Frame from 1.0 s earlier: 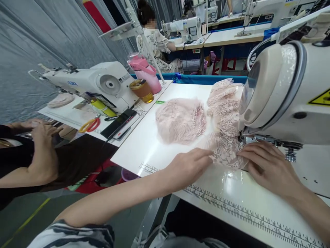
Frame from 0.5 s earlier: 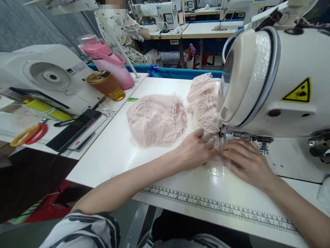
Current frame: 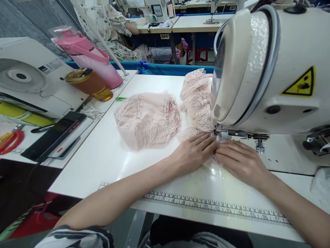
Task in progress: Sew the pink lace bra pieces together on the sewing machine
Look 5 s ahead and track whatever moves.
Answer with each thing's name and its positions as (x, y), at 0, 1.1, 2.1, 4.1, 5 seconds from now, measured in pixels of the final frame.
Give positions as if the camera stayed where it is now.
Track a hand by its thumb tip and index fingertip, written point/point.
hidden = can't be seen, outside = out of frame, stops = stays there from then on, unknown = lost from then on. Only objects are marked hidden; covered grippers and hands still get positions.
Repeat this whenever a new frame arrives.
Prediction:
pink lace bra piece: (203, 136) (202, 134) (200, 131) (199, 129) (198, 127)
left hand: (209, 153)/(217, 143) (205, 153)/(215, 140) (209, 153)/(215, 139) (210, 152)/(214, 140) (210, 148)/(209, 145)
right hand: (222, 157)/(216, 158) (222, 155)/(213, 155) (227, 149)/(219, 146) unknown

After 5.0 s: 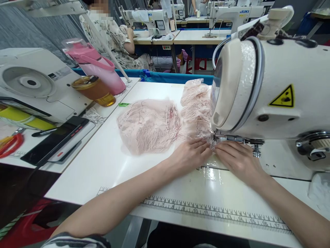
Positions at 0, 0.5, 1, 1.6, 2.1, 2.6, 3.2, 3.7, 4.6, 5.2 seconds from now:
left hand: (209, 153)/(209, 150) (204, 158)/(204, 159) (210, 160)/(202, 166) (204, 166)/(213, 147) (202, 165)/(214, 148) (207, 164)/(215, 146) (208, 163)/(215, 145) (210, 163)/(217, 146) (208, 154)/(208, 150) (206, 155)/(213, 146)
right hand: (223, 152)/(215, 151) (216, 162)/(216, 162) (216, 170)/(212, 171) (215, 168)/(211, 169) (215, 168)/(210, 170) (218, 164)/(214, 169) (225, 162)/(217, 163) (225, 157)/(221, 156) (220, 156)/(215, 157) (223, 152)/(214, 151)

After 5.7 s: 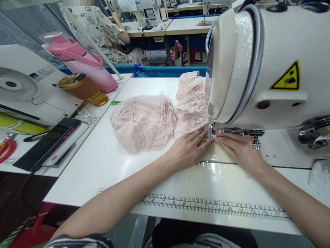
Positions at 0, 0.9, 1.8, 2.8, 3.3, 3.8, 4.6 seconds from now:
pink lace bra piece: (143, 123) (143, 123) (143, 123) (147, 126) (216, 181) (213, 174) (205, 159)
left hand: (206, 150)/(213, 140) (207, 149)/(211, 138) (208, 150)/(210, 135) (123, 126)/(114, 132) (221, 207)/(212, 185) (215, 162)/(218, 147) (207, 154)/(215, 139)

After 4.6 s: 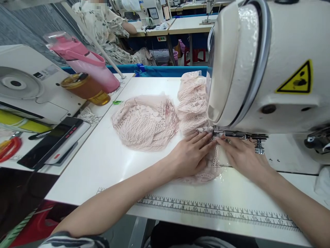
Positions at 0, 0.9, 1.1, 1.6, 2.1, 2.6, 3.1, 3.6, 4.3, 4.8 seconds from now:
pink lace bra piece: (205, 161) (207, 159) (207, 153) (206, 152) (200, 145) (201, 142) (200, 140) (200, 140) (200, 139) (198, 137)
left hand: (207, 157)/(215, 141) (209, 155)/(217, 142) (215, 193)/(207, 167) (206, 174)/(204, 171) (211, 166)/(203, 172) (210, 167)/(213, 149) (212, 168)/(214, 148) (212, 166)/(218, 148) (208, 162)/(214, 152) (204, 159)/(211, 147)
right hand: (229, 148)/(219, 139) (233, 145)/(222, 139) (235, 154)/(221, 155) (224, 167)/(221, 171) (223, 164)/(218, 168) (220, 166)/(213, 166) (223, 163)/(215, 164) (226, 158)/(220, 157) (223, 160)/(214, 161) (220, 156)/(211, 156)

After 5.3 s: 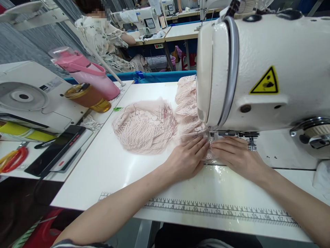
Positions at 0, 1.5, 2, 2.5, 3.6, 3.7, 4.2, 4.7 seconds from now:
left hand: (204, 158)/(209, 144) (201, 151)/(207, 141) (194, 152)/(201, 155) (200, 156)/(209, 142) (207, 158)/(207, 141) (209, 158)/(208, 141) (212, 157)/(210, 141) (203, 157)/(211, 146)

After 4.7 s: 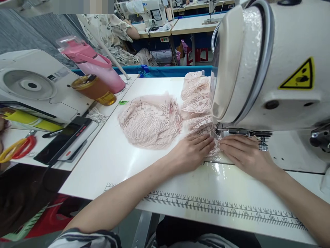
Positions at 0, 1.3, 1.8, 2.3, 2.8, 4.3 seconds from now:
pink lace bra piece: (202, 128) (200, 125) (200, 125) (200, 124) (200, 124) (198, 122)
right hand: (228, 148)/(220, 147) (222, 149)/(216, 151) (222, 150)/(216, 152) (226, 147)/(218, 149) (227, 145)/(222, 143) (221, 150)/(218, 142)

